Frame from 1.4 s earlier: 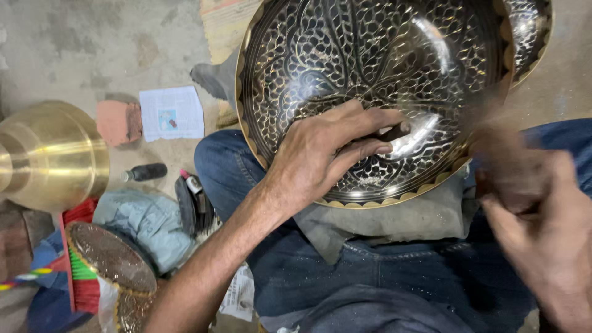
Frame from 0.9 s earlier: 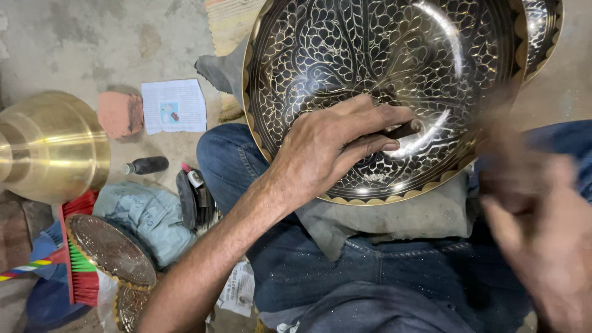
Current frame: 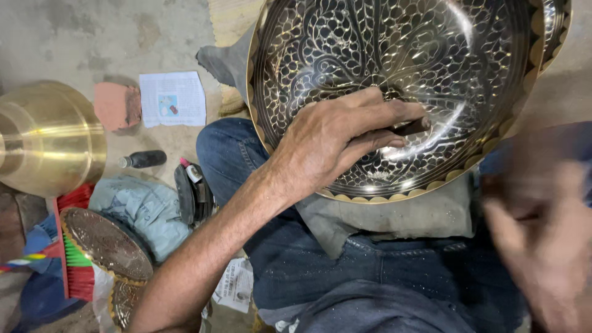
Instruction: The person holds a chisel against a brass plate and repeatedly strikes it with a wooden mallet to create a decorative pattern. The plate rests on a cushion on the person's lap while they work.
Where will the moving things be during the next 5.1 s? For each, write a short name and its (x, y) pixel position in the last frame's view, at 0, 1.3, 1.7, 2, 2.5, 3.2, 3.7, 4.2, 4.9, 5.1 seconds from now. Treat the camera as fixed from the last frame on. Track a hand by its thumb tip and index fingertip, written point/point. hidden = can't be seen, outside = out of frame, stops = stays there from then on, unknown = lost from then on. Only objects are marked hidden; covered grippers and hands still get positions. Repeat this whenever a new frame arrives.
small metal chisel: (411, 127) (413, 127) (395, 119) (374, 122) (368, 127) (372, 128) (378, 127) (380, 126) (382, 127) (376, 131)
wooden block mallet: (538, 157) (552, 160) (478, 160) (481, 125) (473, 123) (469, 124) (478, 114) (499, 91) (502, 98) (465, 131)
left hand: (392, 148)/(418, 111) (393, 147)/(421, 113) (390, 137)/(406, 104) (378, 139)/(371, 108) (377, 138)/(372, 108) (377, 140)/(374, 107) stops
right hand: (491, 198)/(543, 166) (484, 188)/(525, 162) (488, 197)/(517, 164) (521, 161)/(533, 107) (516, 147)/(521, 107) (526, 149)/(527, 119) (524, 159)/(528, 122) (499, 144)/(526, 88) (496, 159)/(502, 123) (504, 168)/(509, 130)

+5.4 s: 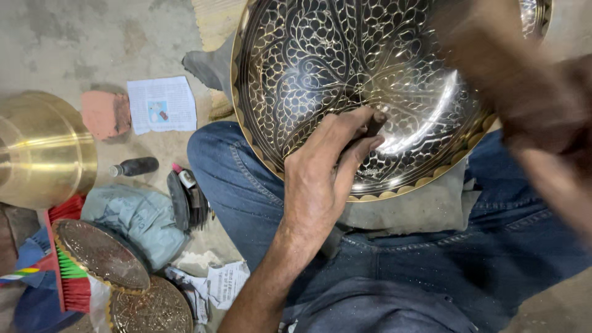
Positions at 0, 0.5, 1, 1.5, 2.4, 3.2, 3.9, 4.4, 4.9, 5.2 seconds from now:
small metal chisel: (372, 126) (373, 126) (372, 124) (373, 125) (363, 131) (348, 132) (364, 135) stops
wooden block mallet: (504, 74) (484, 96) (480, 102) (501, 89) (455, 138) (488, 116) (455, 125) (452, 138) (479, 115) (446, 137)
left hand: (374, 141)/(369, 109) (375, 143)/(370, 108) (372, 141)/(366, 109) (373, 142)/(367, 109) (371, 143)/(368, 111) (361, 145)/(358, 119) (367, 149)/(361, 118) (366, 148)/(360, 117) stops
right hand: (494, 143)/(498, 108) (503, 161)/(507, 122) (503, 166)/(506, 126) (497, 148)/(497, 117) (503, 178)/(504, 141) (512, 158)/(521, 106) (503, 152)/(505, 108) (489, 168)/(502, 119) (490, 170)/(506, 119) (492, 177)/(498, 133)

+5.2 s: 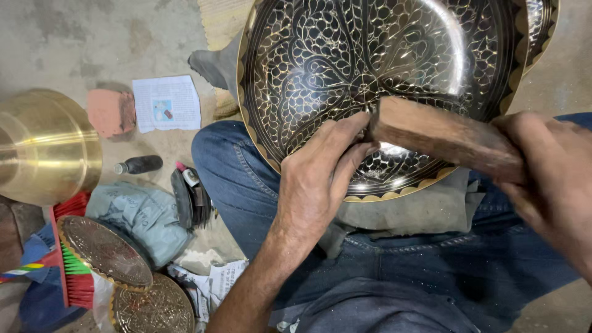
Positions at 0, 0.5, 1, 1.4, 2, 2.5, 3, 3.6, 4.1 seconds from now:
wooden block mallet: (450, 139) (452, 137) (482, 113) (485, 118) (472, 127) (462, 108) (463, 111) (482, 86) (467, 113)
left hand: (369, 147)/(364, 114) (372, 148)/(366, 114) (370, 148)/(366, 112) (372, 149)/(369, 113) (368, 149)/(364, 116) (363, 143)/(354, 115) (361, 145)/(352, 114) (362, 145)/(353, 116) (363, 145)/(357, 113)
right hand: (496, 179)/(502, 135) (499, 182)/(497, 133) (489, 171)/(516, 123) (496, 178)/(514, 127) (490, 164)/(503, 121) (498, 136)/(499, 86) (498, 141)/(499, 95) (502, 154)/(522, 98) (494, 161)/(497, 116)

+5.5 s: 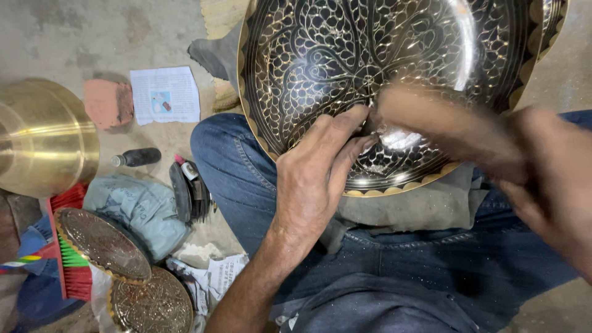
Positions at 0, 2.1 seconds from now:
small metal chisel: (368, 124) (308, 135)
left hand: (366, 142)/(362, 106) (326, 137)/(310, 113)

